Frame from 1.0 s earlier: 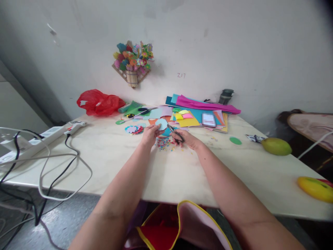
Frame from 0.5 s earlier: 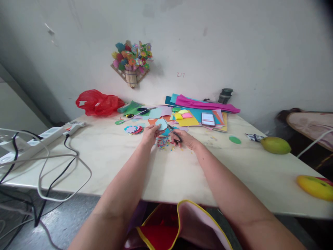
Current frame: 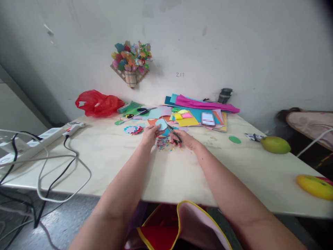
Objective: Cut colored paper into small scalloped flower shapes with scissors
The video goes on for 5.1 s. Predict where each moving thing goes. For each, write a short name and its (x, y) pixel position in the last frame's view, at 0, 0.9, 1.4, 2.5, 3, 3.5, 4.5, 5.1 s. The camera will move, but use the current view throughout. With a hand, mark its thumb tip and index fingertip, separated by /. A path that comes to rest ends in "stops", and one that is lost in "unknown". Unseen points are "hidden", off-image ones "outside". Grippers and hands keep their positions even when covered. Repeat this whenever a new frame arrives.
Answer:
black-handled scissors: (174, 132) (173, 132) (173, 132) (179, 135) (181, 139) (181, 140) stops
round light blue paper piece: (161, 124) (161, 124) (161, 124) (160, 128) (161, 130) (162, 133) stops
left hand: (162, 125)/(160, 126) (163, 125)/(160, 126) (162, 124)/(160, 126) (160, 128)/(157, 129) (160, 132)/(157, 132) (162, 134)/(159, 135) stops
right hand: (167, 135)/(170, 137) (167, 134)/(170, 137) (167, 135)/(169, 136) (177, 139)/(179, 141) (180, 144)/(177, 145) (179, 147)/(177, 146) stops

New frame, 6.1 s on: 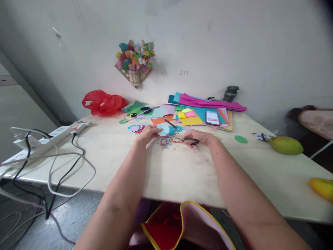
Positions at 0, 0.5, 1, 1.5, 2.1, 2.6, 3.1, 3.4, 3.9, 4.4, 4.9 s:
round light blue paper piece: (163, 130) (164, 133) (165, 134) (165, 134) (165, 134) (165, 134) (165, 134) (165, 134) (166, 137) (166, 137) (162, 130)
left hand: (163, 130)/(159, 131) (164, 133)/(162, 133) (165, 135)/(163, 135) (165, 136)/(163, 135) (165, 135)/(163, 135) (165, 136)/(163, 135) (165, 135)/(162, 135) (165, 136)/(162, 135) (166, 137)/(162, 137) (166, 137)/(162, 137) (162, 130)/(158, 130)

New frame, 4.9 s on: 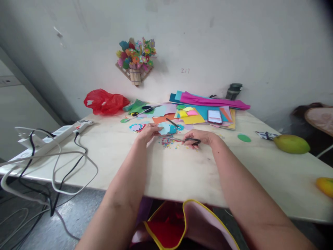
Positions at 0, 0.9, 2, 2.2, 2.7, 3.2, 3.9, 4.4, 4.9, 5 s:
black-handled scissors: (185, 140) (176, 132) (183, 136) (183, 137) (182, 136) (181, 136) stops
round light blue paper piece: (164, 128) (159, 121) (165, 126) stops
left hand: (163, 128)/(160, 129) (159, 121)/(157, 122) (164, 126)/(162, 126) (164, 126)/(162, 126) (164, 126)/(162, 127) (163, 126)/(162, 126) (163, 126)/(162, 125) (162, 126)/(162, 124) stops
right hand: (182, 145)/(183, 146) (172, 136)/(177, 139) (178, 141)/(177, 142) (178, 142)/(178, 142) (177, 142)/(178, 142) (177, 141)/(177, 142) stops

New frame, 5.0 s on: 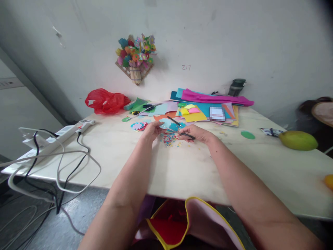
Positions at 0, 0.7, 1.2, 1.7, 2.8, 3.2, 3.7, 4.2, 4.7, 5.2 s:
black-handled scissors: (181, 133) (181, 133) (181, 132) (181, 132) (179, 130) (177, 129) stops
round light blue paper piece: (165, 124) (164, 123) (164, 122) (163, 122) (161, 119) (161, 118) stops
right hand: (177, 138)/(177, 138) (177, 138)/(176, 137) (176, 137)/(176, 136) (176, 137)/(177, 137) (176, 134)/(179, 137) (173, 132)/(176, 134) (170, 131)/(175, 134) (169, 128)/(174, 134) (168, 130)/(173, 133) (168, 131)/(173, 133)

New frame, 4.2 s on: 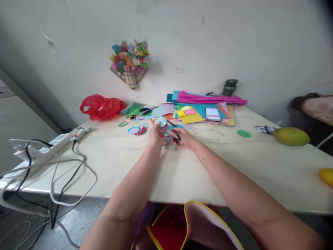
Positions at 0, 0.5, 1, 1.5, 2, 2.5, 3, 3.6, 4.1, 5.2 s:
black-handled scissors: (173, 131) (173, 130) (173, 130) (173, 131) (173, 131) (174, 131) (174, 128) (181, 122) (177, 125) (178, 129)
round light blue paper piece: (161, 122) (161, 122) (160, 122) (160, 122) (160, 122) (161, 122) (159, 121) (168, 125) (163, 121) (163, 124)
left hand: (160, 124)/(159, 123) (160, 124)/(159, 122) (159, 124)/(159, 122) (159, 124)/(159, 123) (159, 124)/(159, 123) (160, 123)/(160, 123) (159, 123)/(158, 122) (167, 124)/(165, 126) (162, 123)/(160, 124) (162, 124)/(160, 124)
right hand: (166, 131)/(172, 136) (165, 133)/(170, 136) (165, 134)/(170, 136) (165, 135)/(170, 136) (166, 135)/(170, 136) (167, 135)/(171, 137) (168, 131)/(172, 133) (175, 127)/(177, 122) (175, 126)/(175, 130) (174, 132)/(175, 136)

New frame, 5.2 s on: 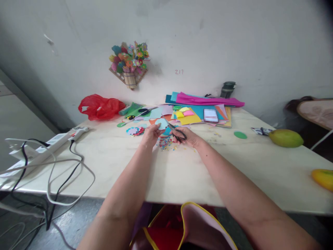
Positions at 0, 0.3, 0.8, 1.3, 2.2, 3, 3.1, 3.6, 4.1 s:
black-handled scissors: (175, 130) (175, 130) (174, 129) (175, 126) (178, 124) (180, 122) (180, 122) (176, 130) (175, 130)
round light blue paper piece: (161, 124) (161, 124) (161, 123) (161, 123) (171, 132) (170, 128) (167, 127) (162, 125) (162, 125)
left hand: (160, 125)/(158, 124) (160, 125)/(158, 124) (160, 124)/(158, 124) (160, 123)/(159, 123) (171, 131)/(167, 134) (171, 127)/(169, 129) (168, 126)/(166, 127) (164, 124)/(161, 125) (164, 124)/(161, 126)
right hand: (171, 133)/(173, 136) (171, 133)/(173, 135) (169, 132)/(172, 135) (170, 127)/(172, 131) (174, 130)/(175, 122) (172, 126)/(176, 122) (173, 125)/(176, 123) (171, 131)/(172, 136) (171, 133)/(173, 136)

